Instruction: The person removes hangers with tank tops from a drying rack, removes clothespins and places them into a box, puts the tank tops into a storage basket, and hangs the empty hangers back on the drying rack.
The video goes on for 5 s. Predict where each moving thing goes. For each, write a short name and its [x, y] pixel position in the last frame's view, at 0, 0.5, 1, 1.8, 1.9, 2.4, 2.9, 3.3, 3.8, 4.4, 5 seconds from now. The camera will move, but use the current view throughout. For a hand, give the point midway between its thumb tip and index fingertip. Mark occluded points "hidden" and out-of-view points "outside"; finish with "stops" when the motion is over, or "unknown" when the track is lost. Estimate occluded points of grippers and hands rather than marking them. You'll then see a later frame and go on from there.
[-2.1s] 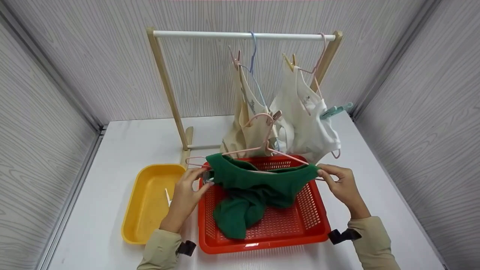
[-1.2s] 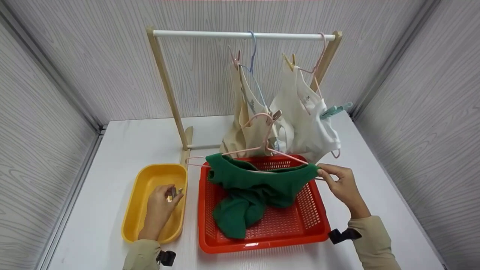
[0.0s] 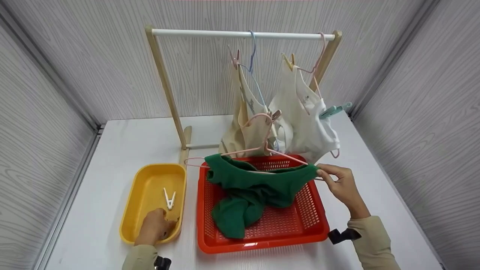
pink wire hanger: [262, 155] [262, 156] [261, 157] [259, 159] [259, 159] [258, 160] [255, 162] [254, 162] [254, 163] [250, 161] [247, 158]
left hand: [167, 215] [170, 206] [174, 191] [182, 165] [185, 163] [203, 163] [209, 163] [216, 161] [220, 161] [215, 160] [211, 158]

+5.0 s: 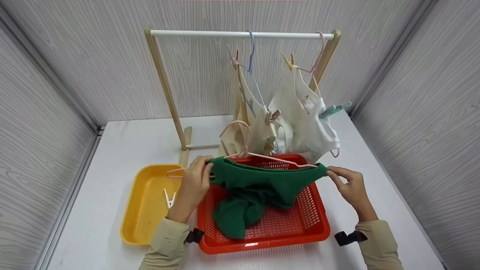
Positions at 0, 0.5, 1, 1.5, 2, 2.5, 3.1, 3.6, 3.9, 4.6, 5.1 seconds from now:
green tank top: [255, 191] [255, 192] [249, 198] [249, 200] [249, 201] [249, 200] [248, 199] [246, 198] [246, 198] [245, 198] [249, 202]
pink wire hanger: [247, 158] [245, 151] [252, 162] [257, 167] [259, 167] [258, 166] [261, 165] [270, 162] [274, 161] [283, 158] [268, 151]
left hand: [210, 158] [209, 157] [218, 162] [223, 165] [225, 165] [225, 166] [219, 164] [210, 162] [205, 163] [198, 167] [217, 193]
right hand: [323, 168] [317, 173] [315, 174] [309, 173] [304, 175] [305, 175] [310, 174] [320, 172] [325, 171] [334, 170] [318, 164]

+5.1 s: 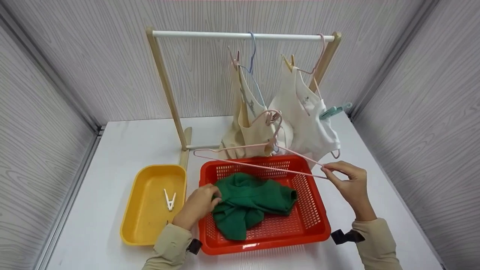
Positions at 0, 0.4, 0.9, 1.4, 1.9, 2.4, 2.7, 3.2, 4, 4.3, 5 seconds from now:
pink wire hanger: [269, 151] [255, 150] [246, 143] [240, 124] [227, 102] [216, 86] [206, 80] [204, 69] [192, 85] [198, 85] [192, 86]
right hand: [319, 165] [308, 163] [299, 156] [295, 140] [279, 123] [260, 109] [249, 103] [237, 101] [212, 124] [209, 130] [218, 136]

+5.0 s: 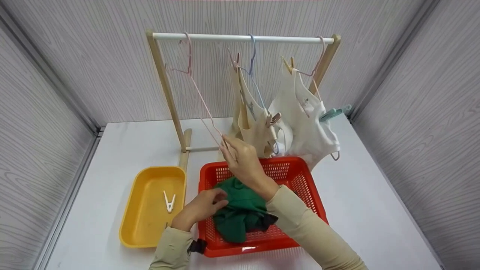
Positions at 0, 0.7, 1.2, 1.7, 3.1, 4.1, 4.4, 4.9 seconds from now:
blue wire hanger: [252, 77] [252, 77] [252, 77] [252, 77] [255, 77] [266, 73] [266, 75] [269, 79]
pink clothespin: [235, 62] [235, 62] [235, 62] [235, 62] [226, 64] [231, 52] stops
pale beige clothespin: [273, 119] [273, 119] [273, 119] [273, 119] [291, 113] [301, 119] [302, 122] [303, 127]
left hand: [225, 196] [226, 195] [226, 193] [225, 192] [224, 193] [246, 170] [259, 161] [256, 148]
right hand: [218, 138] [244, 136] [264, 129] [268, 125] [286, 120] [295, 123] [295, 126] [294, 133]

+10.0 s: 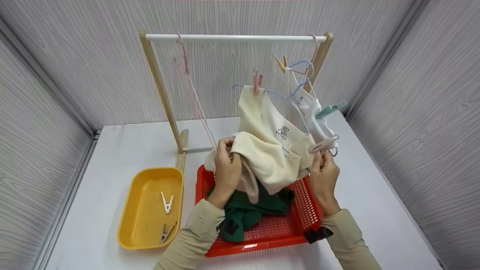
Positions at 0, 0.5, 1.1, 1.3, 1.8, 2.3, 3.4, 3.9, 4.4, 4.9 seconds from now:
blue wire hanger: [285, 103] [276, 111] [275, 114] [274, 114] [274, 116] [277, 121] [273, 140] [266, 148] [263, 153] [260, 155]
beige tank top: [266, 151] [265, 164] [265, 168] [263, 169] [263, 169] [261, 175] [260, 187] [258, 189] [256, 192] [256, 194]
pink clothespin: [257, 83] [245, 92] [245, 97] [243, 98] [240, 99] [239, 103] [224, 131] [217, 142] [210, 151] [207, 153]
pale beige clothespin: [323, 144] [319, 147] [319, 149] [320, 149] [324, 148] [328, 151] [330, 159] [326, 160] [320, 163] [318, 164]
left hand: [234, 140] [256, 164] [250, 185] [248, 192] [242, 183] [239, 191] [233, 159] [207, 150] [202, 146] [205, 146]
right hand: [313, 151] [311, 155] [312, 155] [312, 155] [315, 156] [320, 159] [323, 166] [320, 167] [315, 170] [313, 170]

